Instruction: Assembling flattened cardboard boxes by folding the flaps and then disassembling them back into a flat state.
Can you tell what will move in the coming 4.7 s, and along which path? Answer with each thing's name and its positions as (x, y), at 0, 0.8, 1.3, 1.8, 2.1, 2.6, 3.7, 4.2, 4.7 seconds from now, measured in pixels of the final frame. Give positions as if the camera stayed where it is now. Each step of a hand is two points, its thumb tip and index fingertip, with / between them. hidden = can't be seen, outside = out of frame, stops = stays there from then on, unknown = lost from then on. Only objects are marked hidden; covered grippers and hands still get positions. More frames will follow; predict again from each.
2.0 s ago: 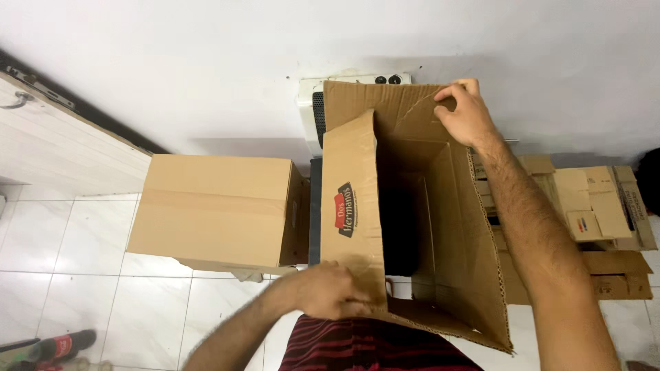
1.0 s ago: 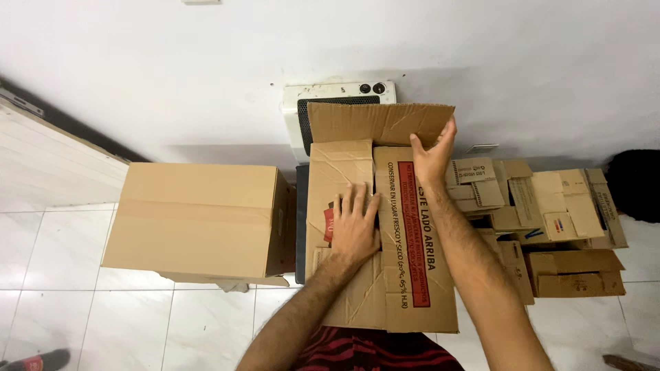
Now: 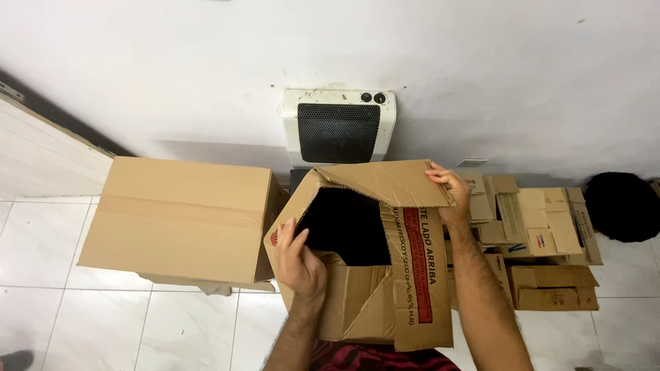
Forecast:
brown cardboard box with red Dos Hermanos logo: (363, 253) (365, 259) (374, 248) (365, 247) (361, 255) (372, 205) (365, 214) (369, 210) (367, 208)
left hand: (296, 238)/(310, 231) (279, 246)/(263, 235) (364, 247)/(357, 228) (337, 252)/(295, 216) (333, 279)/(295, 238) (275, 274)/(279, 248) (310, 262)/(301, 223) (383, 278)/(375, 265) (392, 313)/(390, 280)
right hand: (423, 178)/(429, 178) (424, 189)/(429, 187) (428, 188)/(418, 186) (417, 214)/(427, 211) (420, 222)/(428, 214) (451, 235)/(441, 205) (410, 156)/(405, 132) (409, 150)/(400, 134) (403, 147)/(397, 137)

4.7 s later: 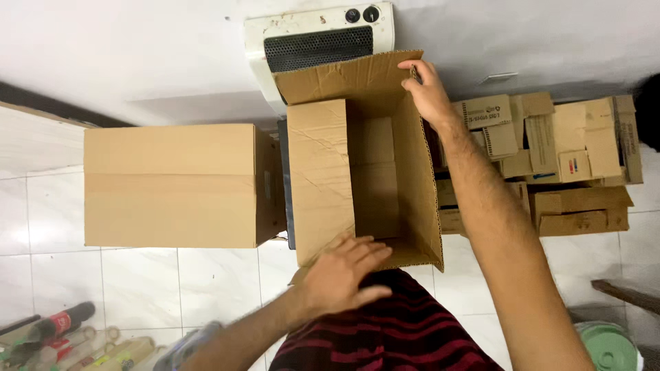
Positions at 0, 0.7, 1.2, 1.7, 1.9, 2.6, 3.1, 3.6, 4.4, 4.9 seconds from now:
brown cardboard box with red Dos Hermanos logo: (361, 170) (349, 182) (345, 197) (340, 196) (337, 198) (338, 193) (340, 192) (343, 189) (350, 193) (431, 225)
left hand: (390, 294)/(390, 251) (358, 178)/(328, 140) (339, 158)/(332, 128) (327, 149)/(327, 140) (309, 165)/(310, 160) (305, 210)/(269, 172) (303, 227)/(262, 197) (308, 241)/(286, 223) (319, 276)/(312, 252) (374, 306)/(363, 274)
right hand: (405, 82)/(398, 68) (386, 96)/(399, 70) (377, 125)/(390, 113) (387, 132)/(393, 142) (392, 143)/(399, 153) (395, 178)/(412, 151) (402, 162)/(413, 156) (394, 163)/(405, 163) (410, 265)/(421, 234) (486, 325)/(494, 291)

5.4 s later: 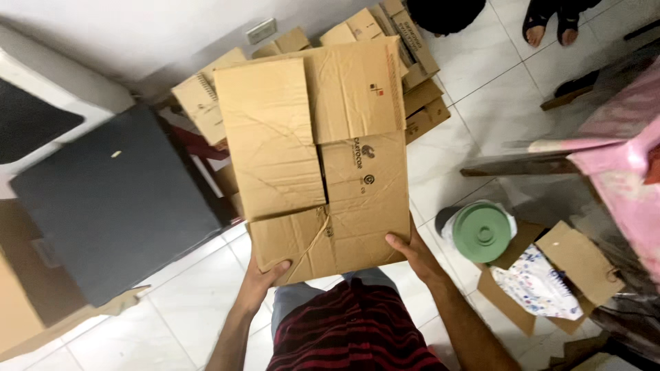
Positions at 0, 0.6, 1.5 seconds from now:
brown cardboard box with red Dos Hermanos logo: (318, 160) (414, 47) (377, 25)
left hand: (288, 263)/(273, 235) (396, 127)/(351, 107) (372, 86)/(348, 86)
right hand: (390, 236)/(400, 204) (464, 105)/(480, 102) (424, 51)/(433, 36)

